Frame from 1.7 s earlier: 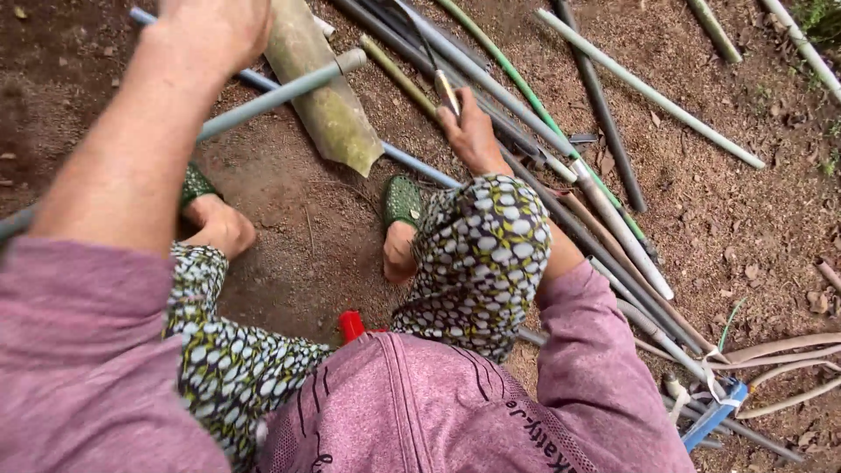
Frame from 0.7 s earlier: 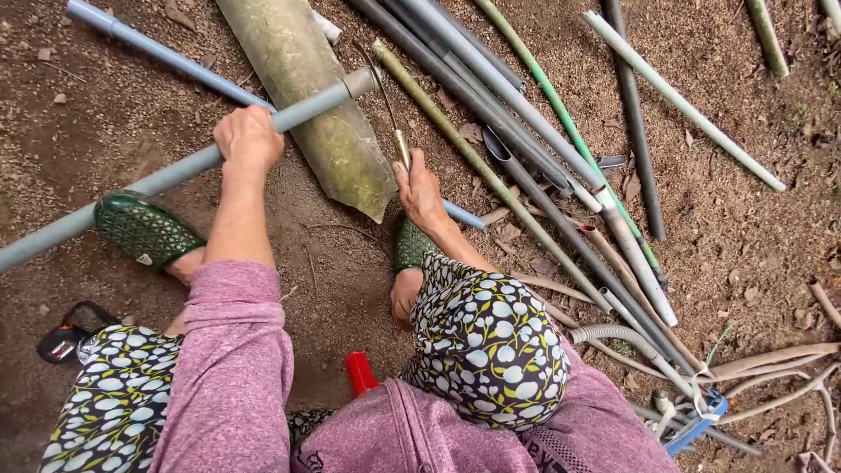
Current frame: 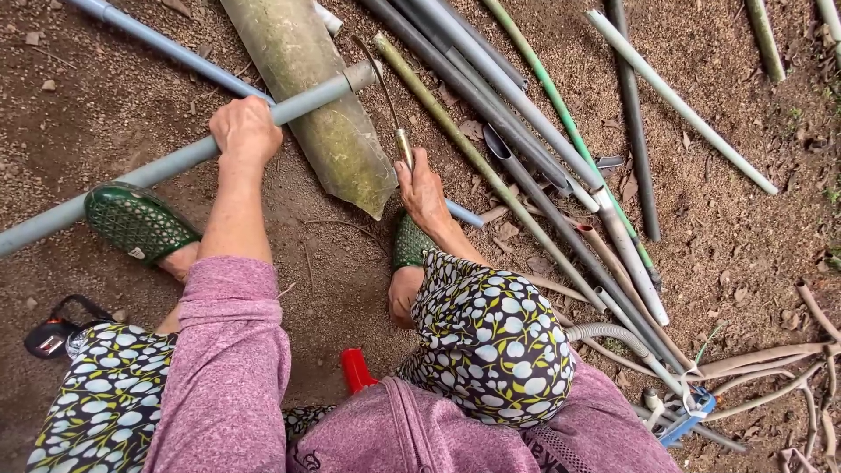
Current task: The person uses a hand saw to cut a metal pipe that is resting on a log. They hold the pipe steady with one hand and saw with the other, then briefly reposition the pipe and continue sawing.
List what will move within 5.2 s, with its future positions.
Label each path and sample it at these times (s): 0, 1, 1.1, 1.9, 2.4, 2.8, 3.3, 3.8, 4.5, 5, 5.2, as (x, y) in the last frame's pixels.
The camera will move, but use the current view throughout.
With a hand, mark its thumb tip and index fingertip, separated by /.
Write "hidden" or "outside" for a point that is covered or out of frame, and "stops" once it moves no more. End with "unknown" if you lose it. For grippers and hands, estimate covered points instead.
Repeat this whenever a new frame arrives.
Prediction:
long gray-blue pipe with end fitting: (184, 158) (187, 149) (189, 150) (185, 153) (174, 141) (176, 142) (178, 156) (181, 144) (173, 145) (172, 152) (172, 142)
small hand saw: (397, 125) (397, 126) (385, 101) (385, 95) (379, 84) (382, 83) (401, 122) (396, 112) (380, 78) (389, 103) (379, 82)
left hand: (270, 132)/(263, 121) (262, 127)/(256, 126) (259, 125)/(253, 124) (260, 126)/(248, 121) (260, 121)/(249, 115) (259, 123)/(247, 117) (260, 124)/(254, 115) (262, 116)/(250, 110) (259, 111)/(247, 107) stops
right hand: (397, 166)/(402, 161) (400, 159)/(402, 167) (390, 139)/(393, 145) (393, 134)/(397, 137) (390, 133)/(394, 136) (392, 133)/(397, 136) (402, 153)/(406, 154) (400, 145)/(405, 151) (392, 119)/(396, 127) (388, 131)/(393, 138) (387, 124)/(394, 129)

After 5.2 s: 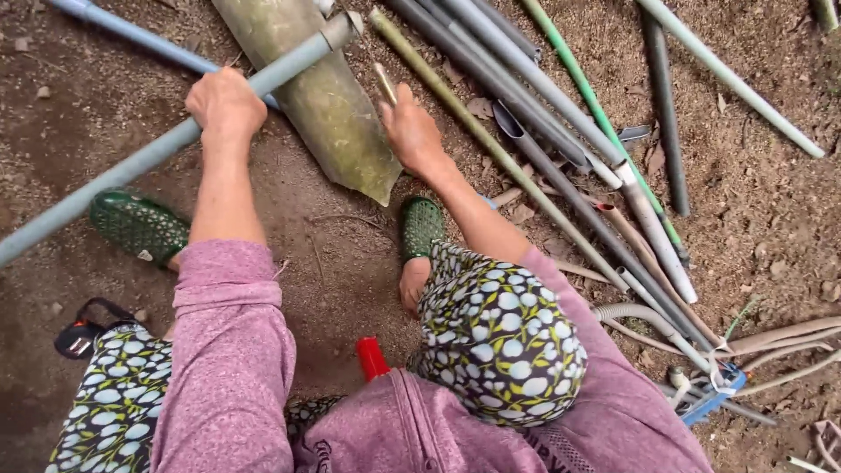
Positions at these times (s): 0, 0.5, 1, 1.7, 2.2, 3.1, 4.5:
long gray-blue pipe with end fitting: (173, 141) (170, 146) (170, 145) (170, 143) (173, 138) (162, 145) (177, 163)
small hand saw: (377, 64) (370, 54) (370, 54) (368, 54) (370, 43) (363, 37) (410, 105)
left hand: (255, 104)/(243, 101) (250, 102)/(238, 94) (260, 109)/(246, 104) (253, 107)/(241, 99) (255, 106)/(243, 102) (253, 102)/(241, 101) (255, 123)/(242, 125)
right hand: (388, 109)/(395, 113) (379, 93)/(388, 100) (387, 96)/(390, 106) (380, 95)/(385, 99) (378, 89)/(385, 93) (376, 79)/(379, 84) (420, 143)/(427, 150)

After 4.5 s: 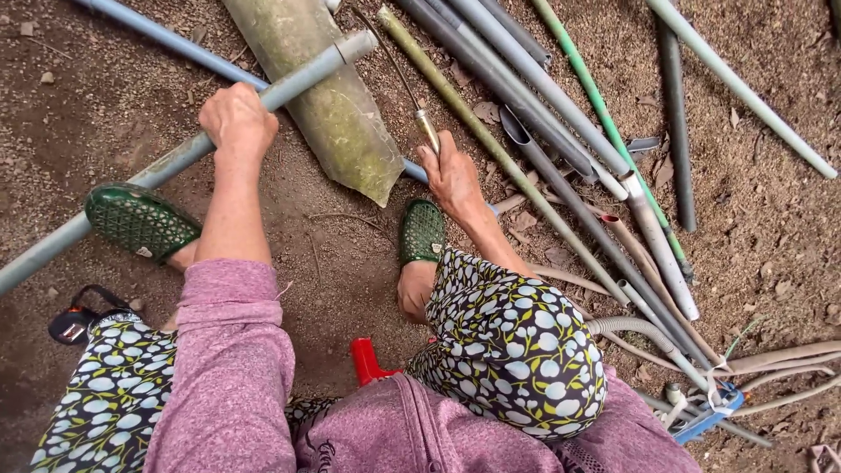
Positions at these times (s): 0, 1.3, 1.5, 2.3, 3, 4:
long gray-blue pipe with end fitting: (181, 156) (160, 161) (161, 160) (151, 173) (162, 143) (177, 153)
small hand saw: (418, 109) (390, 72) (392, 70) (394, 71) (423, 41) (421, 110)
left hand: (261, 120)/(248, 121) (265, 118)/(253, 111) (259, 114)/(251, 110) (265, 112)/(256, 94) (257, 107)/(254, 101) (261, 112)/(248, 109)
right hand: (426, 147)/(432, 155) (402, 118)/(404, 127) (399, 111)/(401, 111) (402, 107)/(410, 113) (419, 92)/(414, 89) (426, 148)/(429, 152)

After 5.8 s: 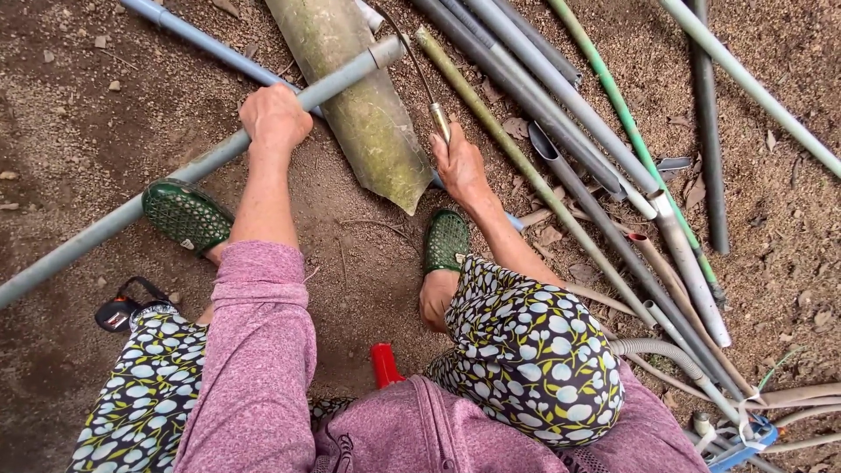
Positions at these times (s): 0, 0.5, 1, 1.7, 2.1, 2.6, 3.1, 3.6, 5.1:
long gray-blue pipe with end fitting: (202, 166) (202, 164) (211, 157) stops
small hand saw: (432, 101) (431, 93) (427, 74) (450, 90) (446, 119) (446, 118) (447, 118) (450, 119) (436, 101)
right hand: (436, 136)/(439, 140) (435, 130)/(437, 136) (430, 115)/(430, 126) (453, 121)/(450, 130) (450, 153)/(452, 162) (449, 154)/(451, 159) (451, 154)/(451, 161) (451, 156)/(454, 160) (444, 139)/(444, 142)

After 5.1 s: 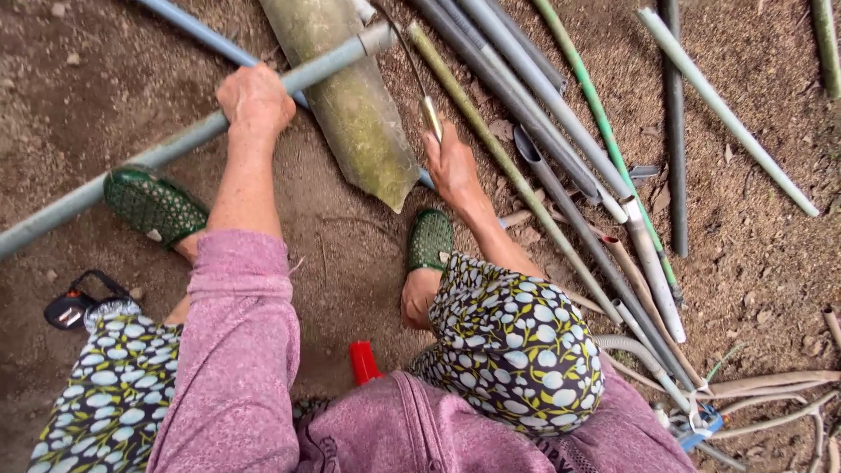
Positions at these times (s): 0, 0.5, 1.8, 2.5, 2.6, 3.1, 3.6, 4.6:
long gray-blue pipe with end fitting: (192, 137) (189, 139) (191, 130) (185, 112) (186, 134) (188, 131) (195, 124) (197, 127)
small hand saw: (426, 95) (411, 72) (416, 76) (410, 43) (420, 85) (439, 66) (435, 101) (438, 103)
left hand: (283, 104)/(267, 96) (278, 104)/(263, 102) (275, 97)/(262, 90) (269, 94)/(262, 86) (269, 96)/(261, 88) (269, 92)/(261, 81) (263, 90)/(254, 80) (277, 91)/(260, 90)
right hand: (432, 133)/(431, 136) (414, 110)/(419, 117) (415, 106)/(416, 115) (414, 94)/(418, 106) (421, 110)/(422, 124) (437, 105)/(431, 109) (441, 139)/(442, 145) (443, 138)/(443, 144)

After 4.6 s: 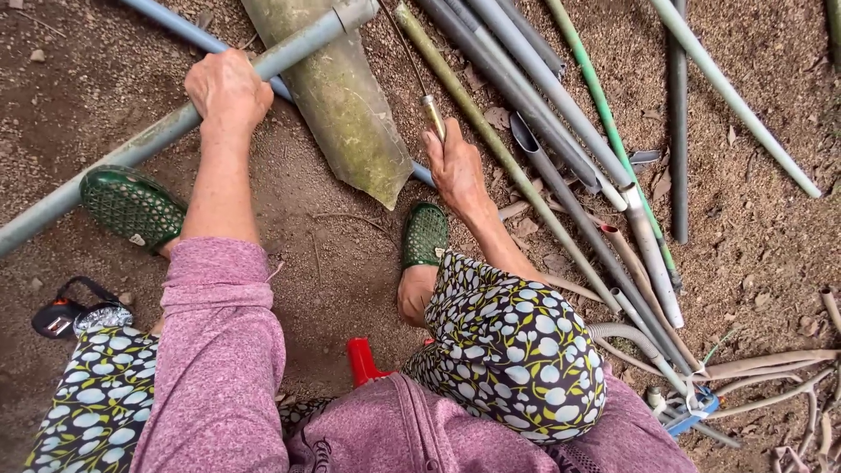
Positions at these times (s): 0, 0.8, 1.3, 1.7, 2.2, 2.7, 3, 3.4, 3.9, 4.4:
long gray-blue pipe with end fitting: (173, 125) (171, 118) (163, 105) (162, 107) (158, 130) (171, 129) (168, 131) (174, 128) (179, 126) (181, 128)
small hand saw: (426, 93) (405, 59) (396, 35) (399, 37) (427, 18) (442, 92) (426, 99) (419, 99) (404, 70) (420, 105)
left hand: (257, 84)/(239, 83) (247, 86)/(235, 87) (243, 82)/(237, 84) (244, 83)/(233, 83) (251, 85)/(245, 80) (265, 96)/(247, 77) (260, 99)/(255, 93) (264, 95)/(260, 91) (268, 98)/(256, 90) (263, 92)/(255, 88)
right hand: (432, 131)/(433, 137) (412, 102)/(417, 108) (405, 90)/(411, 97) (404, 87)/(411, 98) (421, 60)/(416, 58) (442, 132)/(442, 136) (430, 137)/(432, 142) (424, 139)/(427, 144) (409, 116)/(413, 120) (422, 132)/(424, 141)

